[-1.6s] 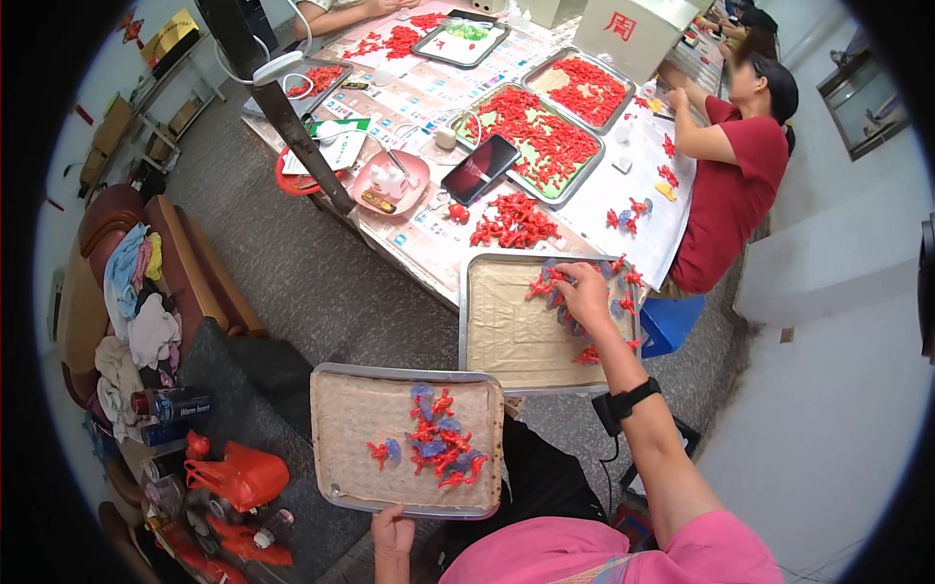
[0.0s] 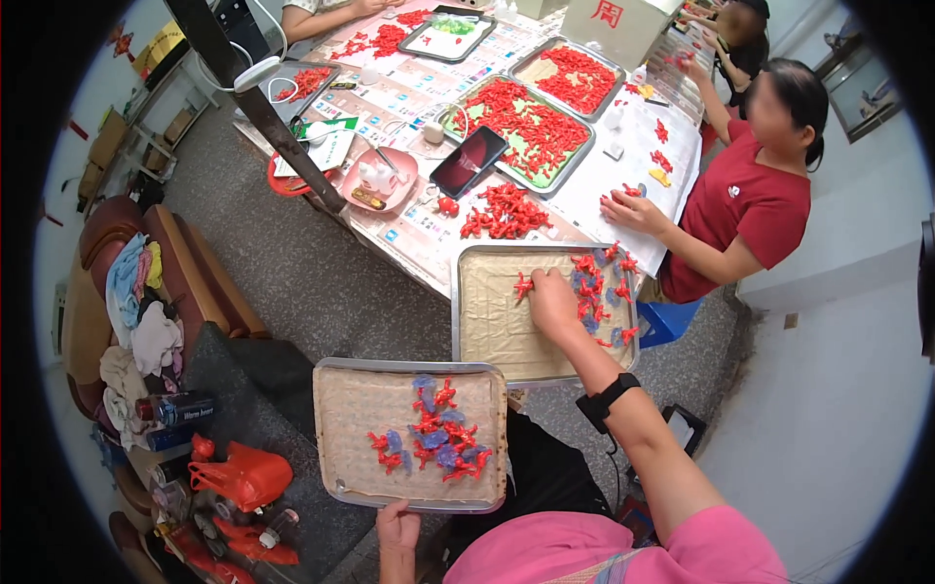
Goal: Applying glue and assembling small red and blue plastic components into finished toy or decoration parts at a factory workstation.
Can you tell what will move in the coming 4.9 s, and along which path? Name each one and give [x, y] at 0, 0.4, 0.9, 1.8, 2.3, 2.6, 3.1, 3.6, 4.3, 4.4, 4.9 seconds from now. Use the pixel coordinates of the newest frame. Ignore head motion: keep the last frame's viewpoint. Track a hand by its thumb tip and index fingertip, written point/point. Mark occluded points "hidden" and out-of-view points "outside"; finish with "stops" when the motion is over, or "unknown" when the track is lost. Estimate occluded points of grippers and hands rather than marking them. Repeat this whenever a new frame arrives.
stained metal tray with brown liner: [411, 435] [414, 430] [419, 430] [425, 425] [418, 427] [418, 428] [423, 424] [427, 412] [414, 394] [414, 396] [407, 415]
left hand: [404, 505]/[392, 475] [407, 500]/[393, 468] [409, 501]/[396, 469] [413, 496]/[402, 464] [409, 499]/[401, 470] [408, 499]/[397, 469] [410, 495]/[400, 464] [410, 485]/[411, 471] [423, 428]/[427, 416] [421, 431]/[426, 419] [390, 481]/[394, 470]
right hand: [535, 293]/[536, 284] [441, 455]/[430, 434] [540, 372]/[550, 354] [447, 476]/[436, 449] [559, 322]/[572, 299] [545, 320]/[555, 304] [454, 473]/[440, 447] [449, 470]/[431, 450] [522, 412]/[522, 395] [545, 401]/[545, 385] [553, 379]/[547, 381]

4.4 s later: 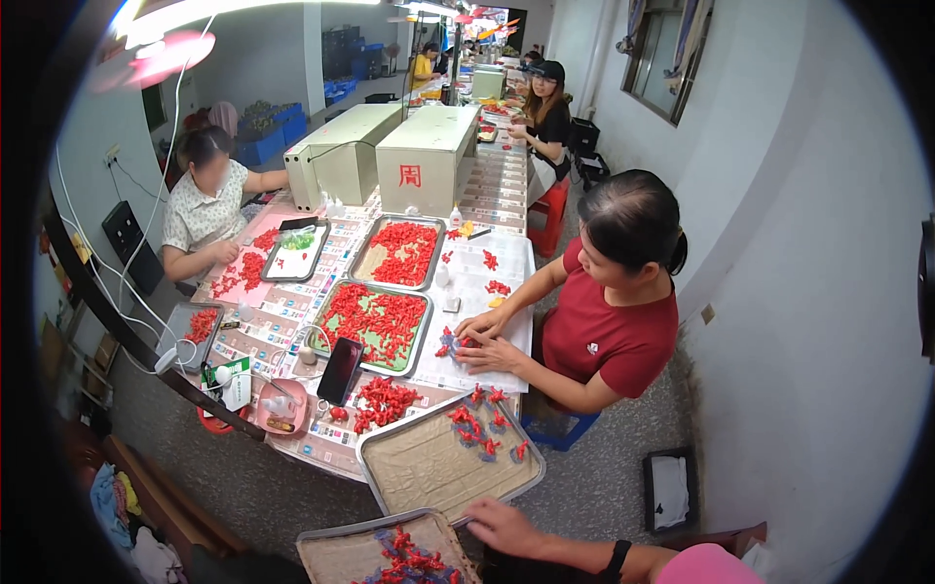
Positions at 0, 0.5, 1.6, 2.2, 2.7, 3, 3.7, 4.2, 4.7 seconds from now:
stained metal tray with brown liner: [389, 562] [392, 578] [376, 548] [433, 517] [441, 504] [416, 523] outside [233, 551] [132, 475]
metal tray with tan liner: [450, 458] [450, 459] [511, 484] [516, 484] [488, 499] [510, 453] [479, 463] [470, 452] [470, 452]
left hand: outside/[409, 576] outside outside [420, 557]/[420, 544] [433, 549]/[433, 534] [414, 572]/[406, 554] outside outside [140, 518]/[143, 514]
right hand: [473, 528]/[467, 516] [491, 505]/[490, 509] [583, 464]/[569, 458] [547, 430]/[553, 427] [537, 463]/[537, 447] [587, 399]/[576, 389] [525, 491]/[521, 483] [463, 531]/[466, 538] [407, 543]/[408, 540]

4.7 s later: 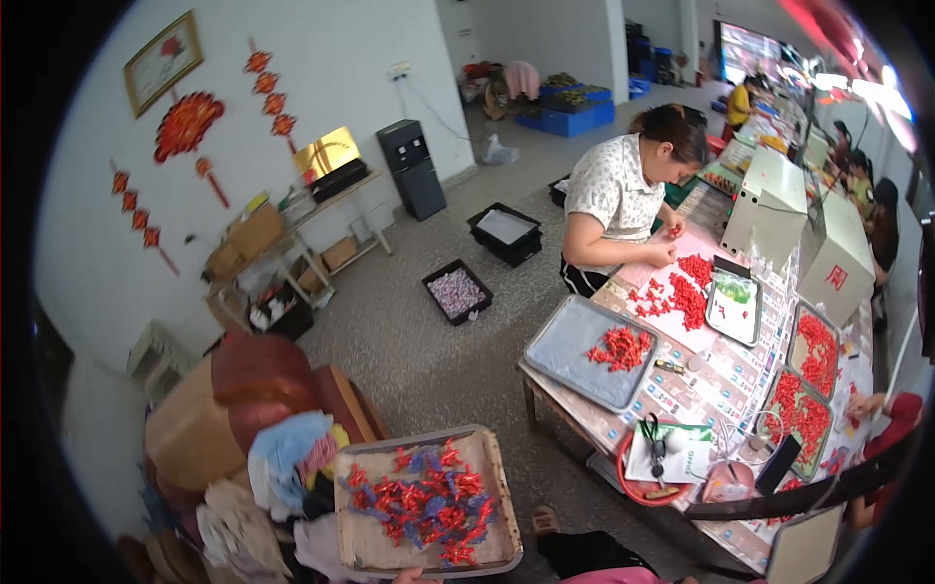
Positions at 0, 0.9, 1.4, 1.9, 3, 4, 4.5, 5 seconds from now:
stained metal tray with brown liner: [425, 502] [420, 208] [496, 148] [566, 126] [676, 132] [708, 141] [724, 156] [734, 158]
left hand: [419, 565]/[424, 557] [382, 264]/[381, 265] [457, 182]/[458, 182] [535, 142]/[537, 142] [653, 130]/[659, 134] [691, 132]/[695, 135] [710, 143]/[715, 149] [719, 148]/[723, 156]
right hand: outside [476, 400]/[483, 404] [516, 332]/[516, 338] [556, 197]/[556, 202] [660, 185]/[660, 188] [668, 221]/[666, 222] stops

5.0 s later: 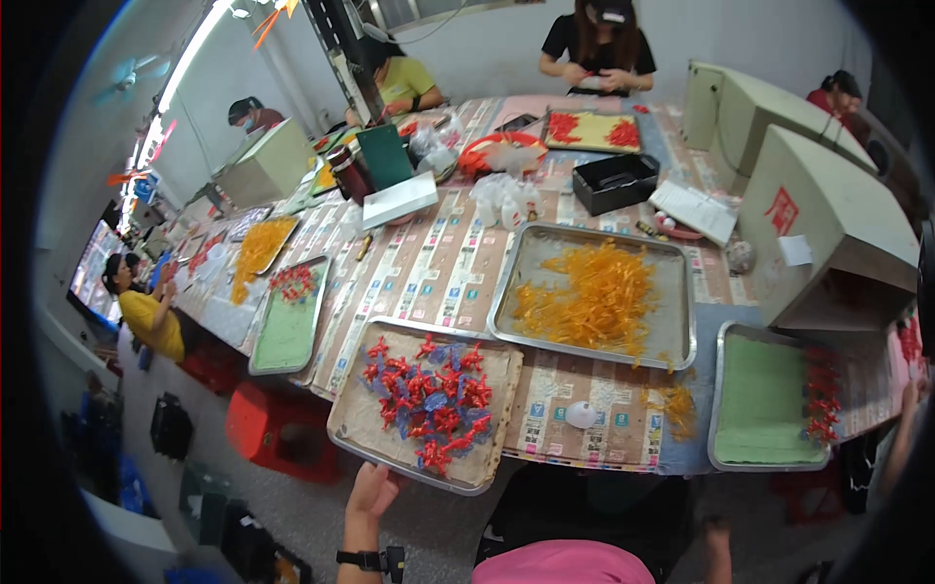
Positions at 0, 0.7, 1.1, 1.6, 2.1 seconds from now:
left hand: [383, 465]/[388, 444] [464, 474]/[479, 471] [490, 433]/[501, 436] [482, 515]/[490, 515] [499, 514]/[507, 500]
right hand: [706, 522]/[703, 520] [629, 583]/outside [645, 530]/[643, 532] [651, 513]/[650, 512] [696, 412]/[691, 394]

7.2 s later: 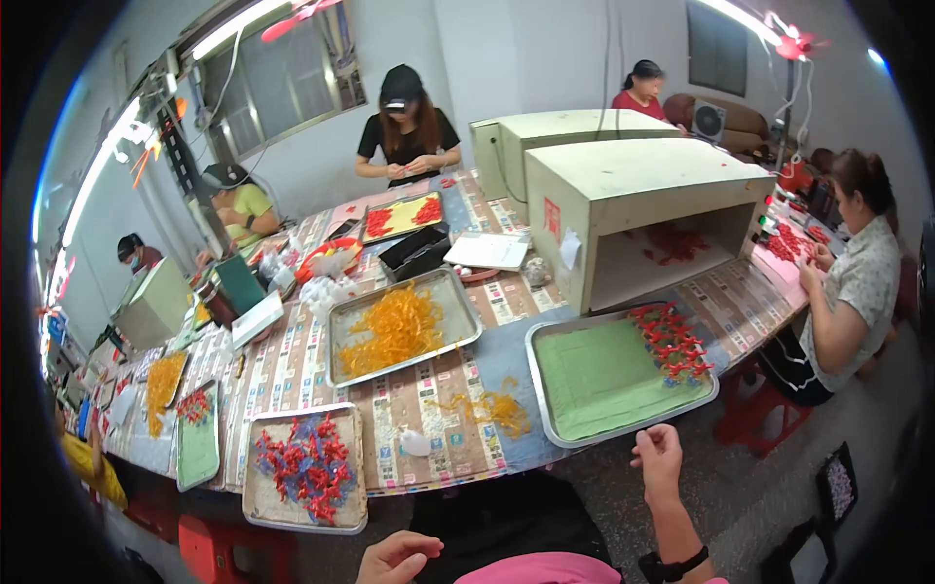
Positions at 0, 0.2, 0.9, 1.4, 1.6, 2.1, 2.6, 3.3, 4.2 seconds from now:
small white glue bottle: [415, 442] [415, 442] [415, 442] [415, 442] [415, 442] [415, 442] [419, 444] [450, 472] [462, 465]
red plastic figure with blue base: hidden hidden hidden hidden hidden hidden hidden [359, 489] [437, 476]
left hand: [426, 557]/[438, 545] [444, 540]/[451, 530] [425, 506]/[431, 501] [370, 517]/[367, 508] [331, 533]/[307, 517] [327, 522]/[312, 514] [321, 523]/[293, 510] [368, 493]/[360, 483] [446, 486]/[447, 464]
right hand: [635, 435]/[639, 434] [657, 417]/[668, 418] [654, 419]/[672, 412] [546, 497]/[544, 490] [495, 498]/[493, 481] [438, 464]/[439, 425] [433, 462]/[429, 438] [455, 494]/[451, 470] [463, 484]/[465, 461]

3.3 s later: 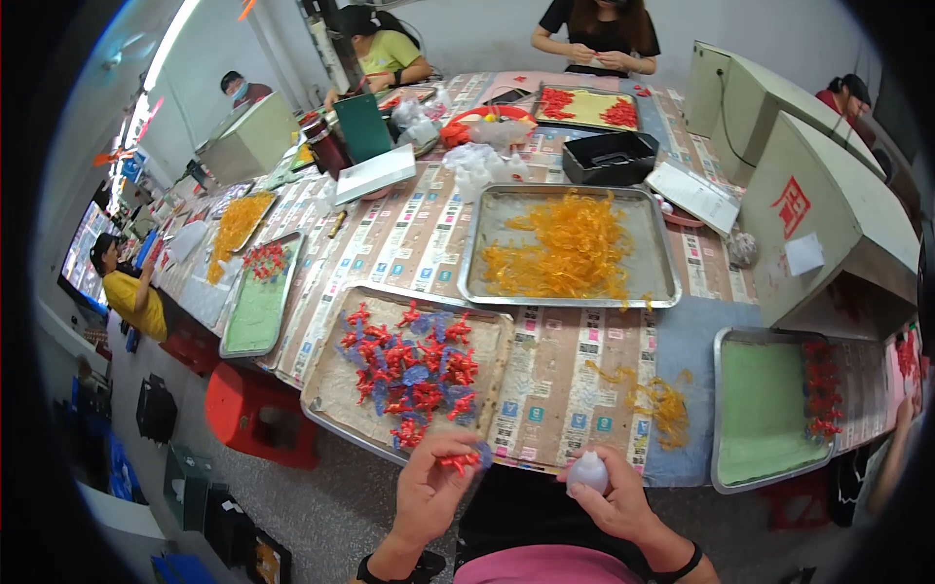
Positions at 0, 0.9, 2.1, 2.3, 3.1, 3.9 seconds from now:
small white glue bottle: [587, 473] [612, 475] [659, 488] stops
red plastic figure with blue base: [463, 460] [561, 461] [574, 458] stops
left hand: [473, 467]/[468, 452] [569, 479]/[578, 449] [567, 480]/[576, 449] stops
right hand: [571, 489]/[579, 458] [589, 484]/[605, 459] [631, 507]/[659, 481] stops

